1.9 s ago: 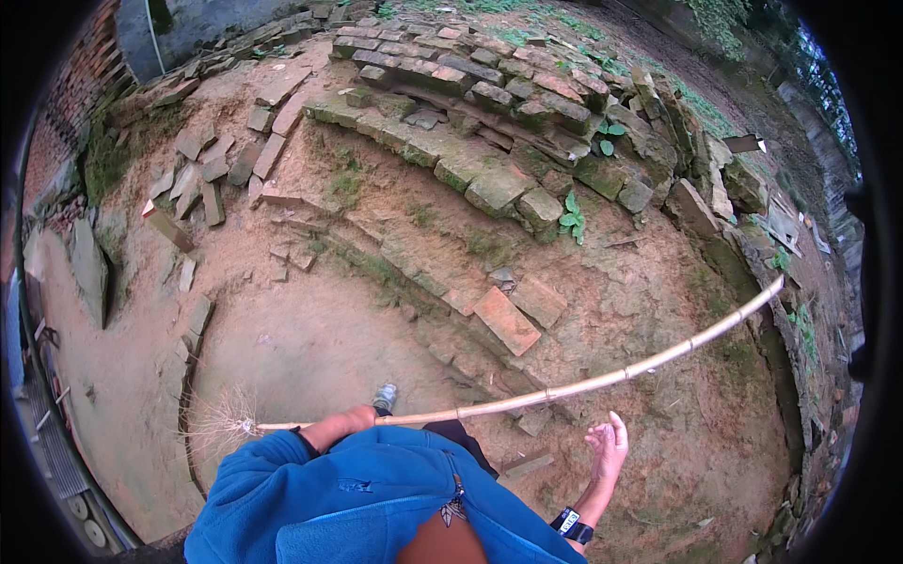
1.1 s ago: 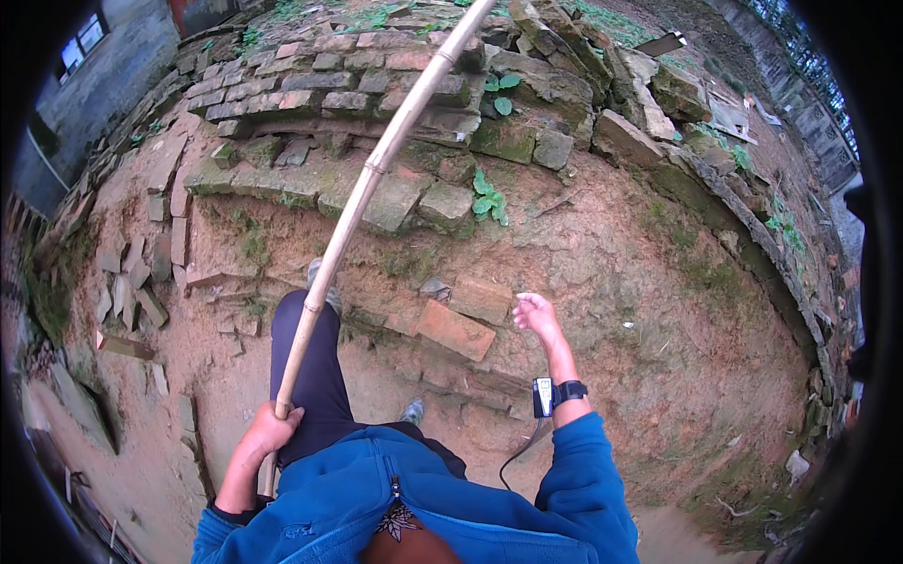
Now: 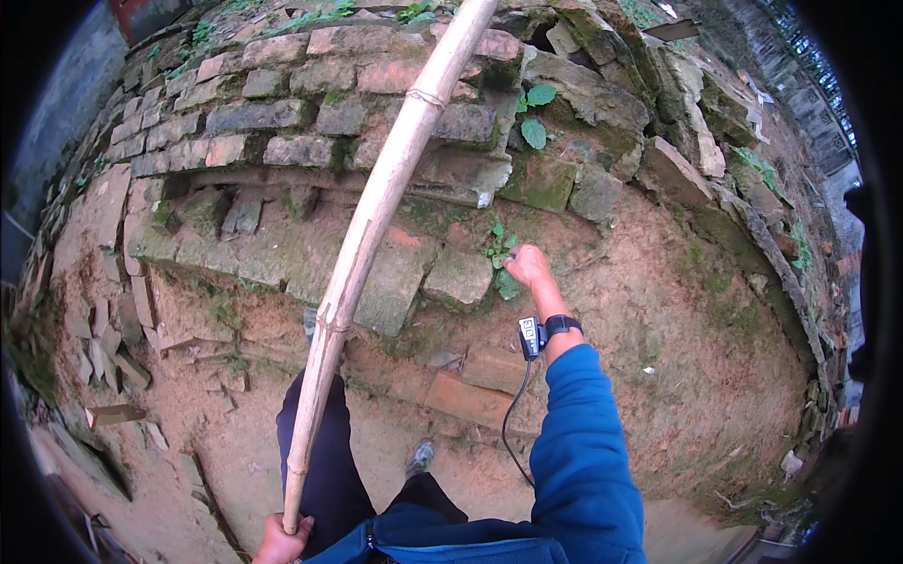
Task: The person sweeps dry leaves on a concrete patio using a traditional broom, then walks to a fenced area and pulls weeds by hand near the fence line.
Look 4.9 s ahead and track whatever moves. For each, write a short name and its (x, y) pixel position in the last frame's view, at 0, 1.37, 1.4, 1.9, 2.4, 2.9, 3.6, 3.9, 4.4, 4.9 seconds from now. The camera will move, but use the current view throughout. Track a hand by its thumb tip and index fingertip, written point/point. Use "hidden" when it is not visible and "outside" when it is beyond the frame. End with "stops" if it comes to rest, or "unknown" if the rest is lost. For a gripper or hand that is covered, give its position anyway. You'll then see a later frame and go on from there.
bamboo-handled twig broom: (353, 275) (382, 274) (381, 272) (319, 237) (293, 193) (357, 177) (286, 198) (346, 201) (442, 324) (414, 408)
small leafy green weed: (502, 257) (515, 259) (524, 260) (594, 272) hidden hidden hidden hidden hidden hidden
broad-leaved green weed: (533, 113) (533, 113) (533, 113) (533, 113) (533, 113) (540, 99) (535, 103) (605, 138) (630, 268) hidden
left hand: (309, 519)/(300, 528) (316, 523)/(311, 531) (316, 522)/(311, 530) (314, 512)/(311, 522) (314, 504)/(313, 512) (304, 499)/(300, 507) (300, 504)/(294, 508) (302, 503)/(296, 505) (340, 502)/(338, 506) (344, 524)/(341, 522)
right hand: (508, 268)/(510, 259) (522, 261)/(524, 261) (529, 262)/(531, 261) (593, 271)/(599, 272) (581, 75)/(582, 67) (521, 118)/(523, 118) (527, 124)/(526, 120) (583, 146)/(583, 147) (621, 236)/(623, 241) (651, 237)/(633, 256)

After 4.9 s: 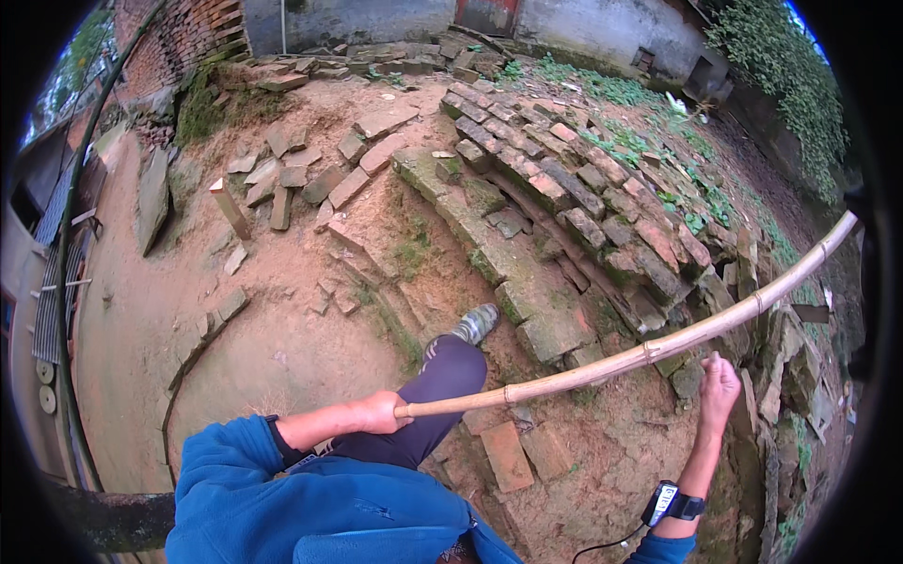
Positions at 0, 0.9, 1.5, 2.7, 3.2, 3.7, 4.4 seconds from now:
bamboo-handled twig broom: (550, 385) (568, 440) (530, 552) outside outside hidden hidden
left hand: (411, 423)/(404, 422) (421, 409)/(417, 403) (434, 493)/(435, 484) outside unknown
right hand: (716, 360)/(704, 368) outside outside outside unknown

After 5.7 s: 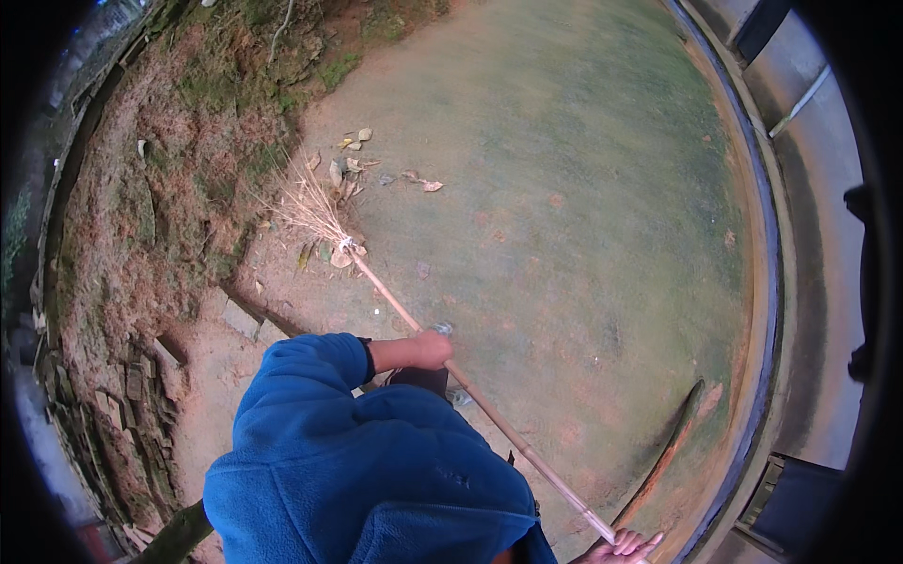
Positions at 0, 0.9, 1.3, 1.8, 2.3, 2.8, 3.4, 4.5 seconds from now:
bamboo-handled twig broom: (463, 381) (457, 212) (432, 152) (454, 114) (428, 190) (439, 201) (511, 382) (464, 147)
pile of dry leaves: (339, 197) (295, 141) (282, 166) (282, 166) (260, 153) (308, 231) (308, 231) (281, 150)
left hand: (443, 365)/(442, 361) (498, 247)/(485, 247) (432, 164)/(421, 170) (479, 134)/(466, 137) (478, 211)/(468, 212) (451, 213)/(444, 216) (528, 410)/(526, 403) (476, 175)/(471, 176)
right hand: (652, 548)/(665, 536) (787, 433)/(805, 402) (590, 128)/(593, 106) (708, 168)/(718, 131) (795, 220)/(795, 190) (701, 256)/(709, 232) unknown

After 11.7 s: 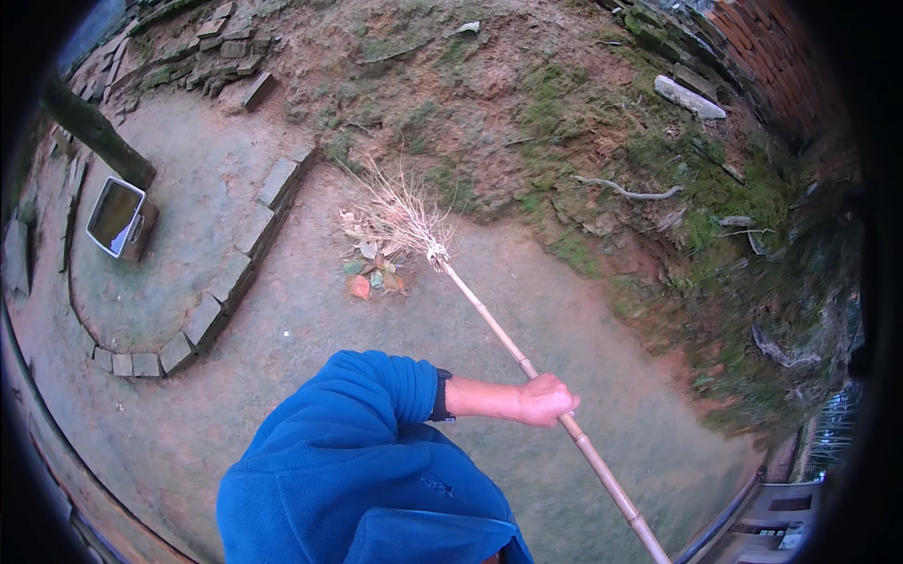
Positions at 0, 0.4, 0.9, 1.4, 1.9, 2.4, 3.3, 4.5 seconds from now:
bamboo-handled twig broom: (533, 375) (512, 382) (401, 463) (318, 544) (211, 539) outside outside (99, 536)
left hand: (551, 409)/(555, 403) (534, 419)/(532, 416) (390, 479)/(372, 476) (323, 557)/outside outside outside outside unknown

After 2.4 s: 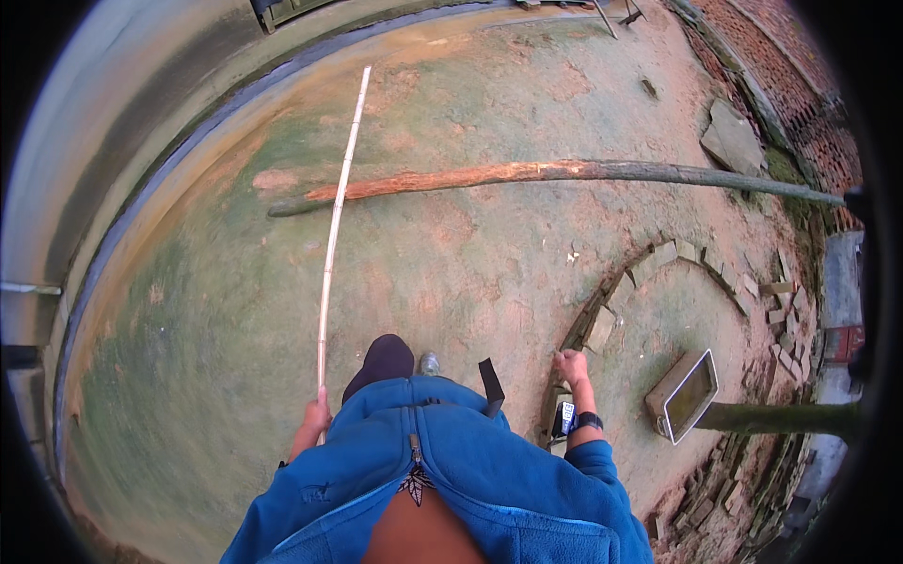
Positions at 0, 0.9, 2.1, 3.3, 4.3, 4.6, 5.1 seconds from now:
bamboo-handled twig broom: (326, 289) (354, 129) (497, 57) (617, 47) (636, 24) (637, 17) (648, 19)
left hand: (323, 387)/(329, 412) (335, 187)/(331, 219) (457, 47)/(437, 56) (600, 36)/(587, 40) (629, 21)/(624, 25) (633, 15)/(628, 19) (643, 18)/(638, 21)
right hand: (557, 356)/(557, 365) (550, 231)/(550, 229) (577, 136)/(577, 141) (664, 100)/(663, 103) (680, 46)/(679, 47) (690, 69)/(690, 73) (693, 62)/(692, 64)

